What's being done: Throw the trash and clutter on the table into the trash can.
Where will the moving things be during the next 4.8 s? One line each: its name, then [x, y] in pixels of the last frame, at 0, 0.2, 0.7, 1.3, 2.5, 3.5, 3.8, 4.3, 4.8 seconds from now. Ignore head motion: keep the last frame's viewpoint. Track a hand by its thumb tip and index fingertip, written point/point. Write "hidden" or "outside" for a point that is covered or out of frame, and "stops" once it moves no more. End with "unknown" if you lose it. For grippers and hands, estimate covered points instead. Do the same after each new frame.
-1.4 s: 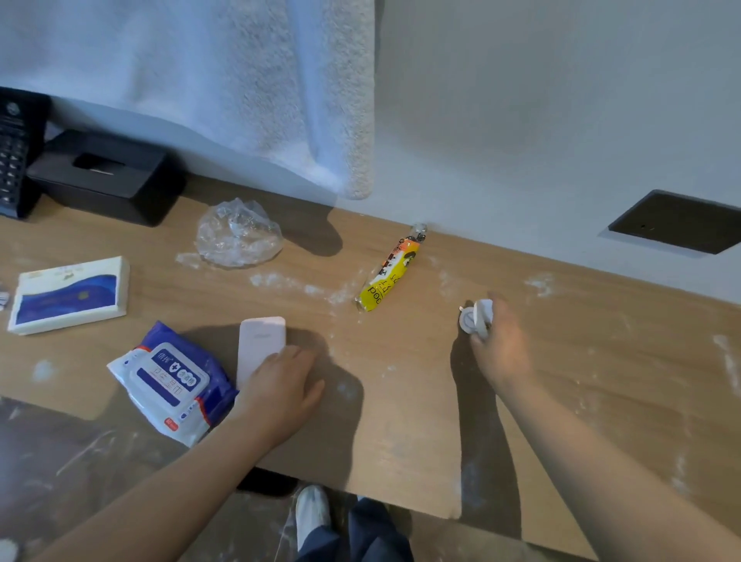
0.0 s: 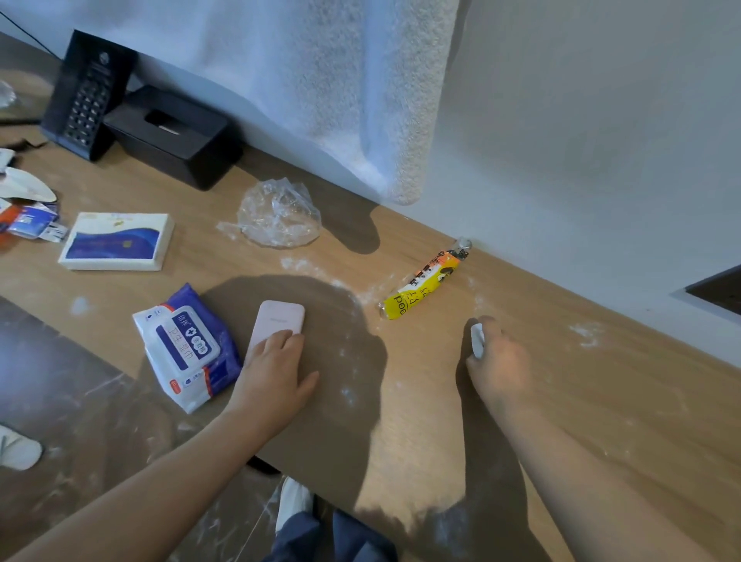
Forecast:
folded white paper piece: [477, 340] [479, 339] [498, 342] [490, 317] [193, 393] outside [126, 548] [204, 491] [198, 470]
small round white lid with tab: hidden hidden [476, 368] [460, 348] [292, 384] outside [225, 516] [271, 482] [265, 458]
long yellow snack wrapper: [425, 280] [425, 280] [435, 272] [392, 276] [194, 252] [104, 514] [173, 471] [247, 426] [244, 453]
small crumpled clear plastic bag: [278, 214] [278, 214] [278, 214] [278, 214] hidden [74, 531] [152, 481] [218, 438] [245, 432]
left hand: [318, 365]/[302, 333] [341, 346]/[326, 321] [414, 300]/[399, 284] [361, 288]/[358, 288] [162, 280]/[159, 276] [79, 560]/outside [157, 499]/[157, 498] [243, 444]/[236, 428] [210, 468]/[211, 451]
right hand: [480, 360]/[481, 326] [480, 358]/[475, 326] [489, 365]/[485, 332] [477, 346]/[472, 308] [313, 377]/[315, 327] [194, 554]/[199, 500] [228, 506]/[233, 467] [273, 473]/[277, 444] [266, 450]/[270, 425]

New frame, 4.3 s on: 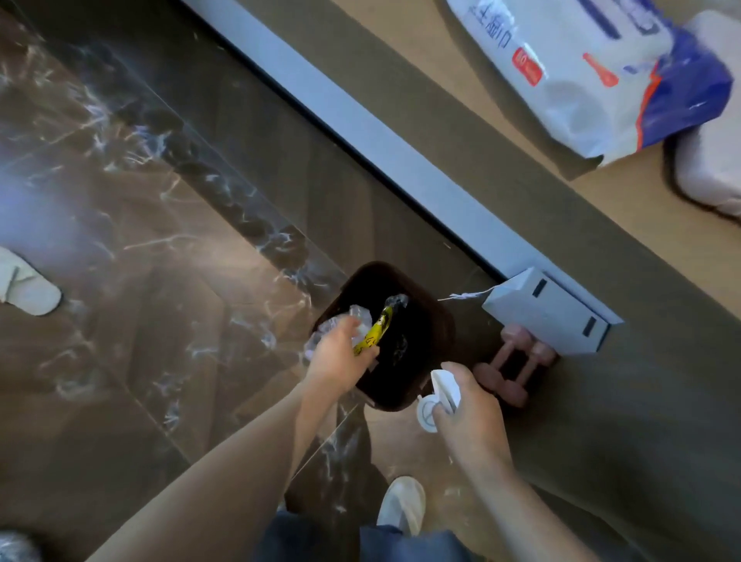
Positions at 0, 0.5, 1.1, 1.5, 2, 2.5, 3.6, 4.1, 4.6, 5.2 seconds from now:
folded white paper piece: [446, 389] [402, 349] [338, 372] [338, 372] hidden hidden hidden hidden hidden hidden
small round white lid with tab: [428, 414] [403, 378] [327, 341] [327, 341] [327, 341] [327, 341] hidden hidden hidden hidden
long yellow snack wrapper: [380, 326] [370, 362] hidden hidden hidden hidden hidden hidden hidden hidden
small crumpled clear plastic bag: [335, 331] [376, 334] hidden hidden hidden hidden hidden hidden hidden hidden
left hand: [374, 349]/[360, 325] [321, 368]/[319, 347] [297, 371]/[295, 352] [238, 399]/[243, 392] unknown
right hand: [436, 402]/[442, 362] [409, 367]/[414, 334] [382, 357]/[398, 325] [399, 399]/[401, 360] unknown

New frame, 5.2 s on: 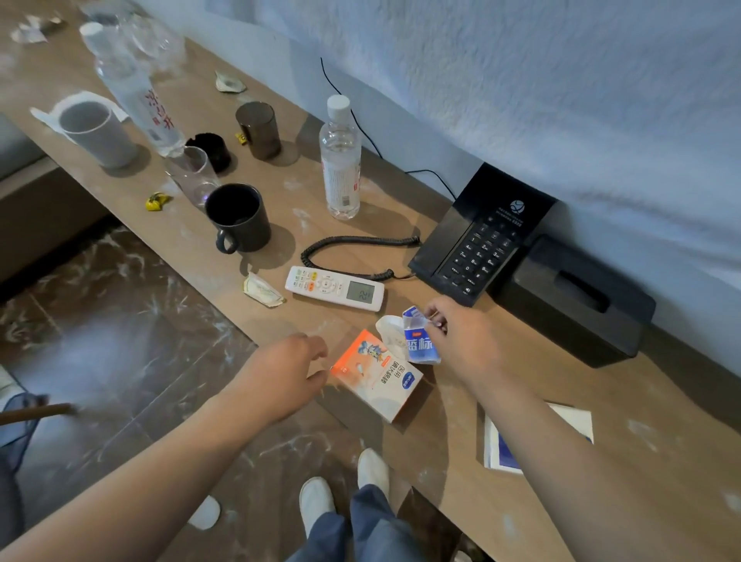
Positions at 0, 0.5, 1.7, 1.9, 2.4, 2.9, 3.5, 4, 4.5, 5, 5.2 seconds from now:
blue and white wrapper: [419, 336] [409, 339] [356, 284] [342, 279] [332, 281] [289, 247] [222, 197] [192, 174] [198, 180] [222, 159] [238, 145]
white half-round paper cup cover: [393, 333] [391, 328] [344, 286] [334, 281] [323, 278] [278, 246] [214, 203] [194, 182] [202, 188] [222, 167] [236, 153]
crumpled off-white paper scrap: [263, 291] [263, 291] [271, 278] [277, 286] [261, 306] [191, 290] [141, 244] [141, 195] [148, 182] [155, 168] [166, 128]
small yellow candy wrapper: [157, 202] [157, 202] [157, 202] [157, 202] [157, 202] [157, 202] [157, 202] [157, 202] [167, 194] [159, 151] [173, 111]
left hand: [328, 365]/[328, 348] [319, 364]/[316, 347] [255, 285]/[268, 266] [253, 301]/[272, 269] [263, 308]/[263, 288] [207, 290]/[196, 275] [154, 230]/[136, 230] [152, 201]/[137, 175] [168, 193]/[165, 192] [160, 158]/[150, 156] [173, 121]/[166, 119]
right hand: [425, 322]/[428, 311] [386, 348]/[413, 305] [336, 282]/[348, 264] [324, 275]/[338, 259] [312, 275]/[329, 260] [267, 241]/[282, 226] [200, 193]/[213, 178] [172, 167]/[193, 160] [183, 174]/[200, 166] [205, 152]/[223, 142] [222, 137]/[239, 129]

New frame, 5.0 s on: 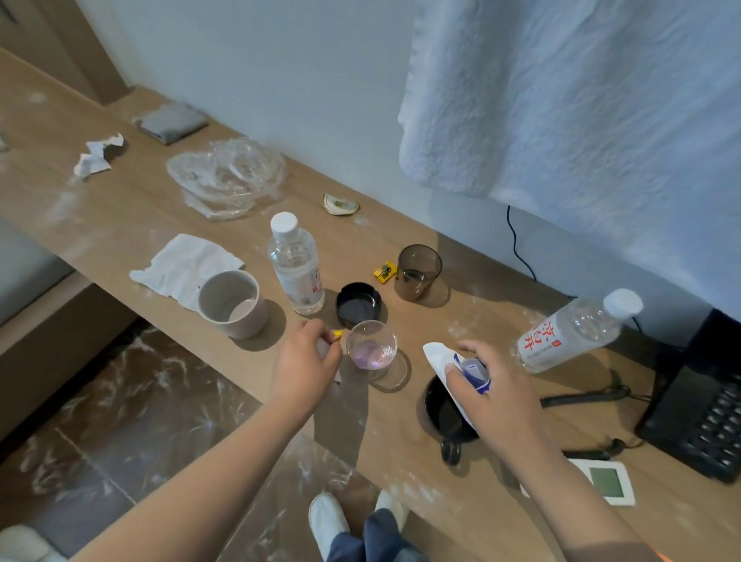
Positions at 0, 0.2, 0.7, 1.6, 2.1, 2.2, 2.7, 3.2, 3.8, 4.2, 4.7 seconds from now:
blue and white wrapper: [475, 373] [480, 356] [489, 348] [504, 365] [507, 363] [511, 369] [560, 475] outside outside outside outside
white half-round paper cup cover: [441, 362] [449, 344] [459, 331] [472, 344] [474, 340] [478, 345] [530, 443] outside outside outside outside
crumpled off-white paper scrap: [328, 353] [344, 307] [377, 287] [384, 293] [378, 269] [382, 271] [467, 371] outside outside outside outside
small yellow candy wrapper: [337, 335] [358, 291] hidden hidden hidden hidden hidden hidden hidden hidden hidden
small yellow candy wrapper: [384, 272] [384, 272] [384, 272] [388, 268] [384, 245] [392, 246] [502, 352] outside outside outside outside
left hand: [336, 342]/[330, 345] [355, 301]/[352, 302] [380, 259]/[379, 258] [385, 272]/[380, 268] [390, 250]/[382, 255] [396, 252]/[387, 256] [505, 363]/[486, 357] outside outside outside outside
right hand: [450, 366]/[454, 341] [467, 343]/[469, 321] [473, 311]/[480, 293] [474, 315]/[481, 300] [476, 313]/[486, 299] [480, 316]/[491, 303] [553, 431]/[574, 418] outside outside outside outside

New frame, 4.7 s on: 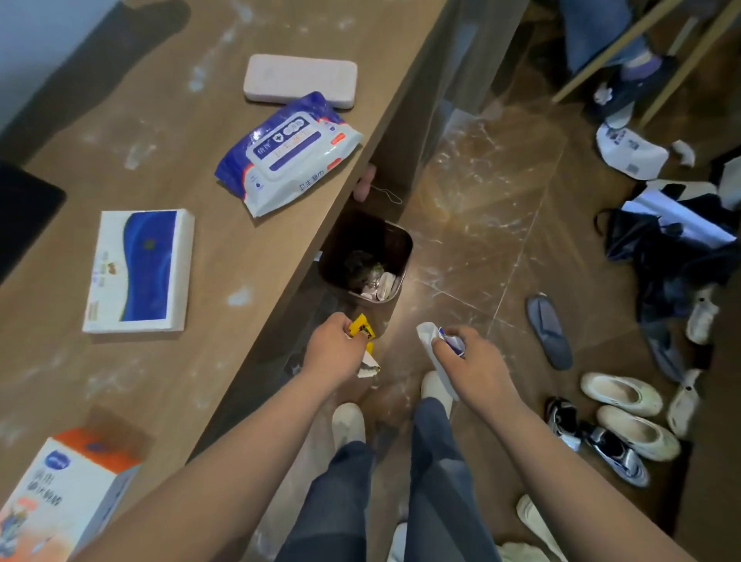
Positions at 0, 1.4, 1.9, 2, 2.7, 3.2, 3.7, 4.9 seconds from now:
blue and white wrapper: [453, 343] [400, 283] [369, 285] [369, 285] [369, 285] hidden hidden hidden
white half-round paper cup cover: [431, 344] [388, 275] [386, 280] [386, 280] [386, 280] hidden hidden hidden
left hand: [361, 328]/[353, 336] [361, 290]/[364, 290] [357, 295]/[358, 294] [358, 296]/[356, 294] [394, 322]/[382, 311] outside/[228, 557] outside unknown
right hand: [437, 335]/[444, 328] [395, 265]/[400, 264] [393, 274]/[394, 265] [397, 277]/[399, 267] [458, 300]/[442, 282] [342, 511]/[290, 469] outside unknown

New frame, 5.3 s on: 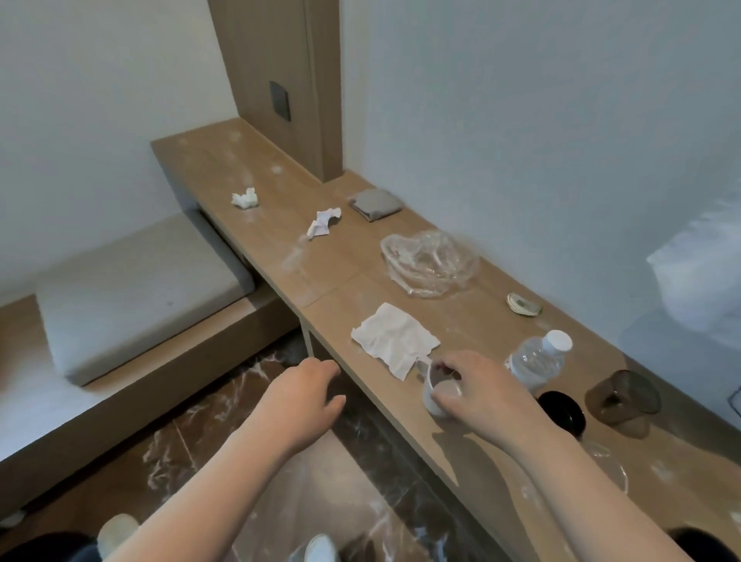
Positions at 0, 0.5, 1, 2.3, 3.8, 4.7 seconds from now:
flat white wipe: [395, 338] [395, 338] [402, 338] [388, 297] [357, 281] [336, 228]
folded paper coaster with gold rim: [523, 305] [523, 305] [523, 305] [504, 304] [414, 246] [395, 236]
large clear plastic bag: [428, 262] [428, 262] [428, 262] [428, 262] [427, 262] [400, 261]
left hand: [348, 387]/[345, 363] [370, 316]/[364, 298] [402, 325]/[393, 298] [381, 282]/[380, 273] [351, 265]/[340, 271] [325, 216]/[318, 216]
right hand: [436, 386]/[426, 369] [443, 298]/[444, 283] [464, 276]/[468, 273] [497, 309]/[511, 302] [410, 250]/[425, 221] [381, 231]/[393, 228]

